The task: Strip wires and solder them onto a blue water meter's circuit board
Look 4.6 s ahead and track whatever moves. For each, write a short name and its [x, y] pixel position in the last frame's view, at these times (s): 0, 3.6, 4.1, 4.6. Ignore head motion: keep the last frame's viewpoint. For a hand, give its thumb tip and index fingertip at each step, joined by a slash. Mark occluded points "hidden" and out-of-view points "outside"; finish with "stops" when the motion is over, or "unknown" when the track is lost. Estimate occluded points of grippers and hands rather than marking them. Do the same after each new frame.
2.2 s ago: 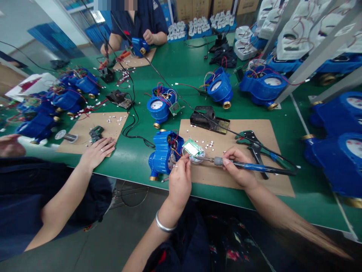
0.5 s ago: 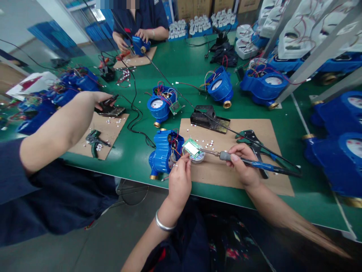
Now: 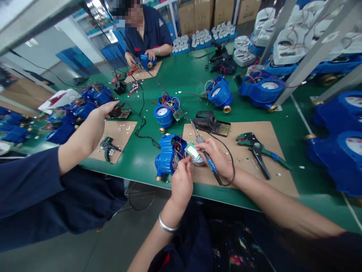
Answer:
blue soldering iron: [207, 158] [236, 134] [225, 122] [228, 121]
right hand: [201, 153]/[195, 147] [232, 127]/[228, 127] [220, 120]/[216, 121] [218, 126]/[215, 126]

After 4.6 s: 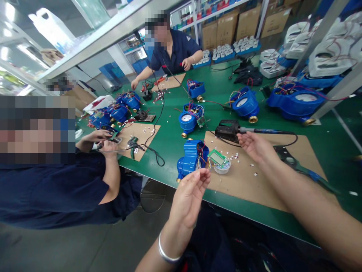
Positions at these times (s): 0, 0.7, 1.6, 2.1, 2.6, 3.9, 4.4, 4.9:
red and black wire bundle: [202, 153] [200, 149] [199, 134] [219, 157] [234, 171] [214, 161] [215, 160] [216, 158]
left hand: [199, 173]/[203, 171] [180, 172]/[183, 169] [194, 168]/[183, 156] [214, 179]/[223, 159] [224, 178]/[232, 173] [223, 172]/[220, 165] unknown
right hand: [247, 134]/[245, 134] [200, 148]/[202, 149] [211, 124]/[210, 128] [221, 174]/[209, 169] [243, 173]/[239, 168] unknown

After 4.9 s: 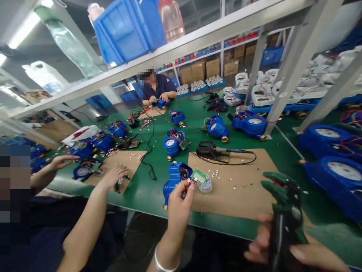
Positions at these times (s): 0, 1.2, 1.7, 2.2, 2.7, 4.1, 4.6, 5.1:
green and black wire stripper: hidden [214, 185] [223, 177] [223, 176] [209, 187] [251, 186] [213, 194] [210, 192]
red and black wire bundle: [187, 178] [199, 182] [201, 184] [199, 183] [195, 188] [182, 182] [188, 184] [184, 183]
left hand: [194, 184]/[195, 185] [200, 182]/[202, 188] [201, 188]/[205, 189] [197, 185]/[198, 188] [197, 187]/[199, 191] [179, 181]/[181, 182] [187, 182]/[188, 185] [183, 181]/[184, 184]

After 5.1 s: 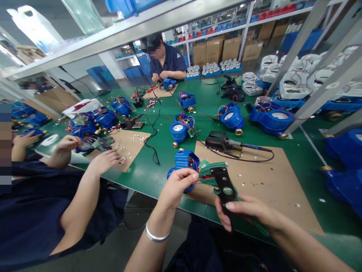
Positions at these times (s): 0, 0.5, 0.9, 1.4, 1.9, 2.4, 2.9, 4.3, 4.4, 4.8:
green and black wire stripper: [226, 190] [222, 189] [241, 191] [233, 197] [244, 179] [245, 183] [236, 199] [240, 175] [240, 175] [239, 181]
red and black wire bundle: [200, 177] [196, 175] [197, 172] [202, 186] [204, 182] [201, 177] [199, 192] [202, 181] [203, 180] [201, 177]
left hand: [199, 175]/[199, 178] [197, 174]/[196, 179] [196, 172]/[197, 176] [209, 181]/[213, 184] [214, 187]/[213, 184] [205, 179]/[205, 181] [205, 181]/[206, 179] [207, 185]/[206, 184] [204, 182]/[204, 184] [200, 179]/[200, 179]
right hand: [227, 206]/[219, 212] [219, 202]/[220, 214] [233, 205]/[221, 201] [230, 220]/[203, 200] [234, 193]/[220, 186] [232, 200]/[216, 192] [228, 221]/[202, 202] [233, 187]/[217, 179] [233, 187]/[218, 178] [231, 198]/[213, 174]

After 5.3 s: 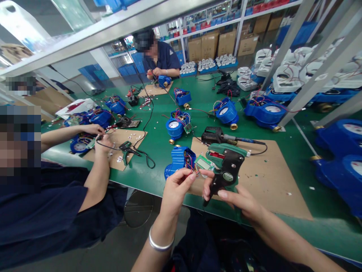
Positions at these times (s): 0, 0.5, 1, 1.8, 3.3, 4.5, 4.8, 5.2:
green and black wire stripper: [227, 177] [219, 185] [218, 187] [234, 180] [252, 173] stops
blue water meter with open housing: [179, 163] [179, 163] [179, 163] [179, 163] [181, 164] [182, 155] stops
green circuit board with display: [204, 163] [204, 163] [204, 163] [204, 163] [205, 163] [207, 152] stops
red and black wire bundle: [194, 170] [192, 171] [192, 170] [187, 168] [183, 170] [191, 165] [191, 169] [192, 169]
left hand: [195, 174]/[194, 175] [193, 174]/[193, 175] [194, 174]/[191, 176] [188, 173]/[189, 174] [186, 177]/[174, 164] [187, 183]/[194, 169] [187, 185]/[195, 175] [193, 182]/[199, 173]
right hand: [219, 193]/[203, 170] [220, 202]/[204, 198] [217, 200]/[205, 204] [226, 195]/[221, 190] [212, 184]/[202, 176] [204, 195]/[203, 196] [208, 194]/[209, 195] [214, 183]/[212, 180]

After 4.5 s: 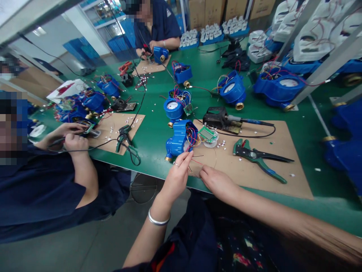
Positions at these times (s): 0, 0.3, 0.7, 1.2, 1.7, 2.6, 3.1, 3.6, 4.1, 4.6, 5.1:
blue soldering iron: [245, 121] [245, 121] [245, 121] [245, 121] [245, 121] [255, 121] [244, 159] [237, 166] [236, 165] [238, 164] [240, 162]
red and black wire bundle: [190, 148] [191, 152] [192, 152] [194, 153] [193, 154] [188, 158] stops
left hand: [186, 166]/[194, 152] [186, 169]/[195, 158] [193, 165]/[199, 157] [196, 162]/[200, 155] [193, 164]/[193, 159] [193, 171]/[194, 171] [195, 171]/[195, 172] [197, 171]/[197, 171] [197, 170]/[197, 171] [197, 170]/[196, 171] [196, 173]/[197, 165]
right hand: [204, 178]/[203, 179] [208, 176]/[210, 177] [215, 166]/[213, 163] [209, 159]/[205, 160] [212, 170]/[204, 160] [251, 118]/[249, 117] [234, 154]/[235, 155] [226, 163]/[229, 166] [225, 163]/[229, 165] [228, 161]/[230, 164] [231, 158]/[232, 160]

